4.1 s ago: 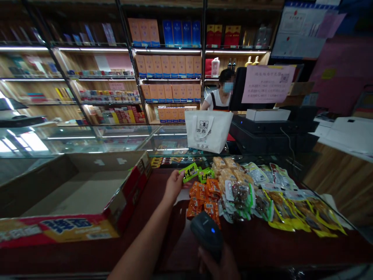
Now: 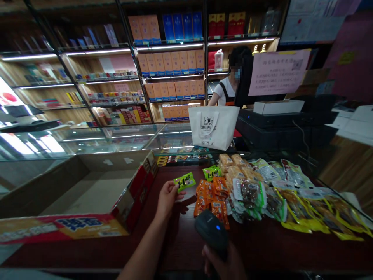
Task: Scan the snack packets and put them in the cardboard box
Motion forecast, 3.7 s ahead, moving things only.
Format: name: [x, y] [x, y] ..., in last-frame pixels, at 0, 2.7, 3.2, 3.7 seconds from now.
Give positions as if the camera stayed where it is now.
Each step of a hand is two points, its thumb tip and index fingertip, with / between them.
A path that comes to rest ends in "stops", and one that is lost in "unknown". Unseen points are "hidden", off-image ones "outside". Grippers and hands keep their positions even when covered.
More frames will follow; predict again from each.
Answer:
lime green snack packet: [212, 173] [212, 173] [212, 169] [207, 167]
left hand: [182, 183]/[176, 185] [157, 149]/[157, 146] [210, 175]/[204, 177] [204, 169]/[198, 171]

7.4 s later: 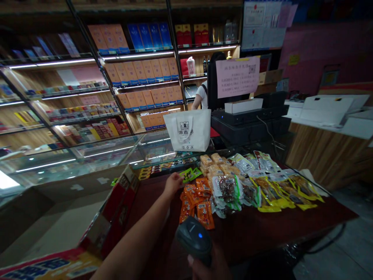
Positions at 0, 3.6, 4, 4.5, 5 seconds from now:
dark gray barcode scanner: [195, 239] hidden [195, 237] [199, 223] [195, 221]
lime green snack packet: [196, 173] [195, 173] [173, 178] [160, 198] [166, 201]
left hand: [186, 176]/[180, 180] [190, 173]/[187, 175] [170, 179]/[164, 183] [151, 208]/[149, 207] [158, 210]/[157, 209]

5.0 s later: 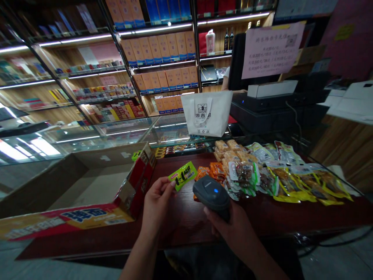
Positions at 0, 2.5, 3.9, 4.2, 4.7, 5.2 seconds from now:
dark gray barcode scanner: [212, 195] hidden [226, 188] [229, 186] [221, 201] [215, 200]
lime green snack packet: [183, 176] [136, 156] stops
orange snack packet: hidden hidden [203, 193] [202, 191] [196, 185] [193, 184]
left hand: [178, 181]/[175, 181] [178, 168]/[177, 172] [204, 200]/[202, 196] [205, 209]/[202, 200] [195, 197]/[191, 200] [192, 196]/[189, 199]

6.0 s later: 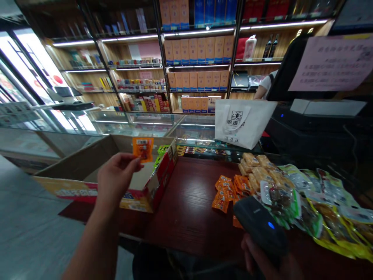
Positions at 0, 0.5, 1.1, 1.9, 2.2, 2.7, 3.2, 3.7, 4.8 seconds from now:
dark gray barcode scanner: hidden hidden [290, 226] [303, 235] [297, 226] [267, 221] [293, 222] [263, 224] [273, 231]
orange snack packet: [221, 201] [221, 201] [221, 201] [232, 186] [228, 211] [237, 228] [247, 212] [229, 194] [142, 143]
left hand: [141, 158]/[137, 158] [152, 187]/[152, 182] [199, 160]/[197, 161] [246, 183]/[237, 184] [240, 205]/[228, 203] [254, 221]/[245, 214] [259, 231]/[244, 230] [238, 209]/[229, 212] [142, 157]/[139, 158]

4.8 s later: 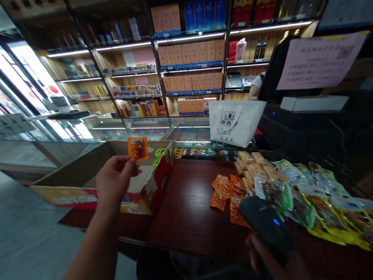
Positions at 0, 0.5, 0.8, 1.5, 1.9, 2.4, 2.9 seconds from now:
dark gray barcode scanner: [265, 223] [275, 225] [281, 226] [296, 229] [295, 231] [286, 226] [266, 215]
orange snack packet: [219, 199] [219, 199] [219, 199] [220, 196] [221, 196] [223, 190] [225, 192]
left hand: [139, 161]/[136, 162] [143, 186]/[142, 182] unknown

